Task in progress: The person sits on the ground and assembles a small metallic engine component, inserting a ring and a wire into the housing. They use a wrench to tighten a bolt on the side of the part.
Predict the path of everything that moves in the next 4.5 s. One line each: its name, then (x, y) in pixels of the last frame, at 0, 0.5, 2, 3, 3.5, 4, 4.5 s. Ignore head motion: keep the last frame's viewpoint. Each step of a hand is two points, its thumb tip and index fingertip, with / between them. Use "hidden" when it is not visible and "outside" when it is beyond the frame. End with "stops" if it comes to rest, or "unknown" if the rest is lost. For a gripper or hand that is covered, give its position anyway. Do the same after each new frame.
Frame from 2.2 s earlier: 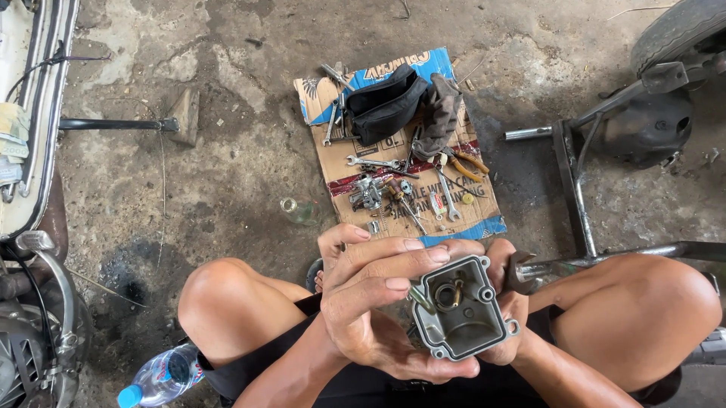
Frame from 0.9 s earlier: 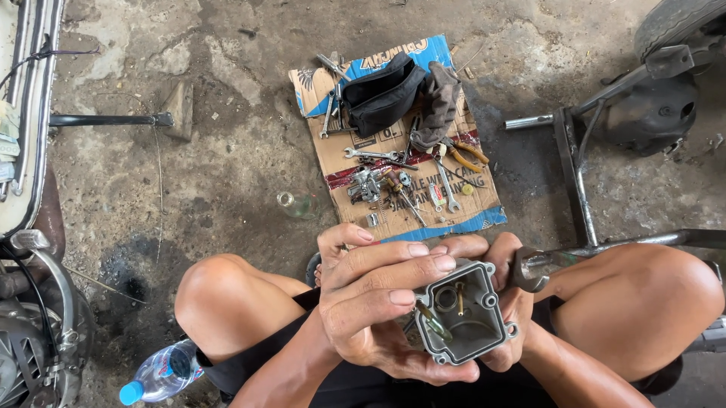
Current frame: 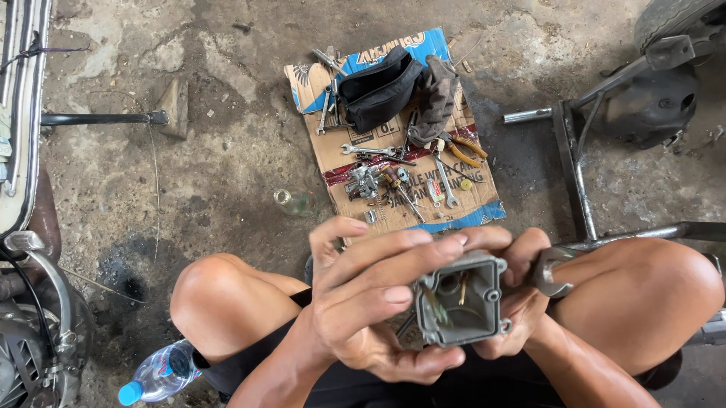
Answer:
gray metal carburetor float bowl: (461, 301) (469, 261) (477, 248) (470, 244) (481, 241) (461, 246) (456, 241)
large dark open-end wrench: (543, 274) (556, 267) (560, 258) (531, 274) (547, 264) (541, 273) (541, 272)
left hand: (458, 366)/(406, 295) (493, 316)/(473, 267) (498, 327)/(477, 274) (463, 303)/(464, 306) (439, 322)/(439, 304) (327, 262)/(337, 232) (434, 312)/(405, 261)
right hand: (477, 337)/(513, 276) (490, 319)/(526, 261) (489, 296)/(532, 253) (465, 292)/(510, 260) (472, 265)/(522, 244) (462, 273)/(522, 259) (465, 268)/(521, 253)

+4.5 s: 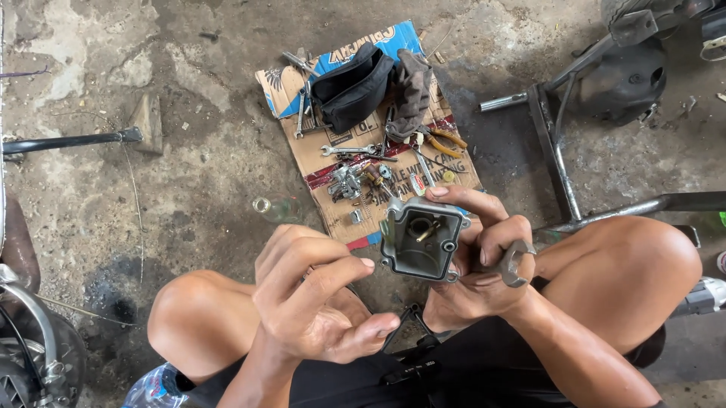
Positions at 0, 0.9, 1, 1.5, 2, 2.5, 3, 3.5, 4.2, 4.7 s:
gray metal carburetor float bowl: (423, 240) (403, 229) (401, 237) (424, 243) (423, 249) (432, 267) (446, 257) (447, 260) (456, 260) (468, 260)
large dark open-end wrench: (507, 264) (464, 271) (478, 267) (505, 259) (513, 252) (521, 265) (528, 243) (526, 244) (510, 222) (494, 216)
left hand: (393, 319)/(365, 268) (432, 282)/(380, 218) (418, 315)/(376, 240) (328, 268)/(336, 265) (426, 303)/(406, 255) (409, 291)/(417, 280) (319, 277)/(352, 287) (311, 270)/(339, 259) (417, 358)/(384, 279) (420, 327)/(394, 267)
right hand: (434, 266)/(487, 247) (419, 253)/(462, 266) (415, 266)/(465, 255) (433, 243)/(486, 248) (454, 284)/(488, 248) (467, 301)/(497, 260) (460, 271)/(499, 244) (465, 278)/(498, 248) (509, 244)/(487, 239) (499, 246)/(477, 238)

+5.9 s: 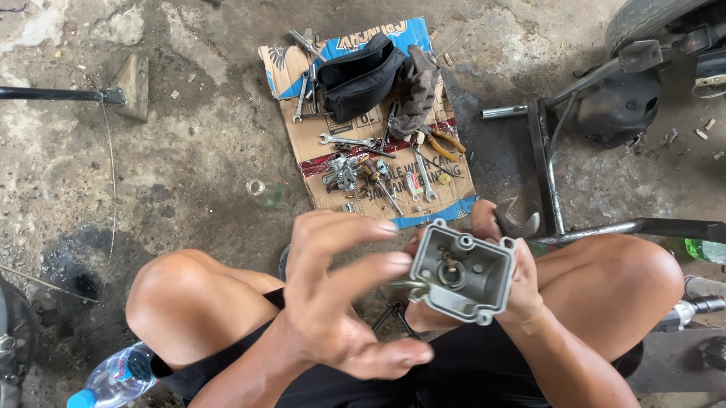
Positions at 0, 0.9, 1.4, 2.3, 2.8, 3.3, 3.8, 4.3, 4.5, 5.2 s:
gray metal carburetor float bowl: (463, 272) (422, 282) (448, 285) (472, 281) (477, 284) (482, 286) (482, 270) (468, 226) (477, 205) (469, 191)
large dark open-end wrench: (512, 226) (453, 221) (476, 209) (477, 219) (478, 223) (480, 226) (484, 206) (487, 185) (512, 169) (512, 176)
left hand: (429, 345)/(400, 258) (404, 239)/(394, 258) (443, 246)/(434, 260) (465, 260)/(462, 223) (467, 185)/(462, 203) (432, 178)/(402, 173) (365, 225)/(390, 221) (399, 270)/(406, 242) (394, 216)/(389, 209) (352, 171)/(331, 203)
right hand: (502, 267)/(482, 246) (442, 260)/(428, 242) (457, 264)/(447, 260) (532, 281)/(460, 248) (474, 176)/(446, 179) (524, 285)/(474, 251) (519, 258)/(476, 228) (503, 226)/(464, 195) (507, 211)/(481, 183) (496, 198)/(504, 176)

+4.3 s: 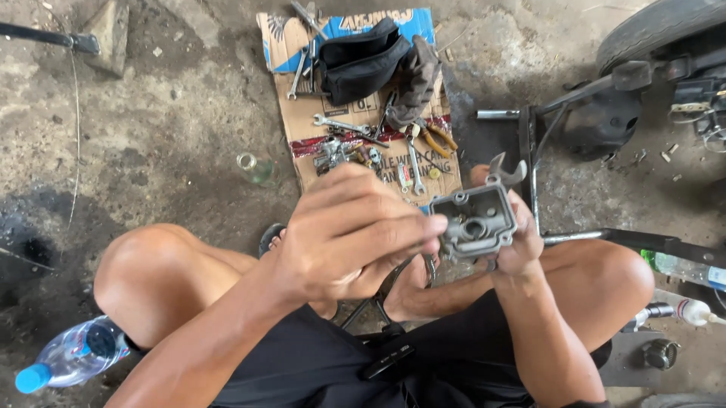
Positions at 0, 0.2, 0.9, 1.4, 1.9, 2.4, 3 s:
gray metal carburetor float bowl: (473, 220) (483, 200) (476, 187) (418, 135) (405, 157) (411, 163) (410, 164)
large dark open-end wrench: (503, 180) (529, 167) (527, 173) (454, 119) (421, 168) (419, 183) (418, 188)
left hand: (436, 252)/(443, 225) (426, 199)/(423, 191) (385, 149)/(355, 181) (248, 60)/(265, 29) (285, 80)/(306, 59) (313, 93)/(331, 79) (313, 102)/(332, 86)
right hand: (519, 221)/(476, 189) (524, 207)/(491, 178) (512, 193)/(515, 174) (409, 144)/(437, 128) (397, 171)/(423, 169) (405, 179)/(426, 188) (407, 193)/(419, 200)

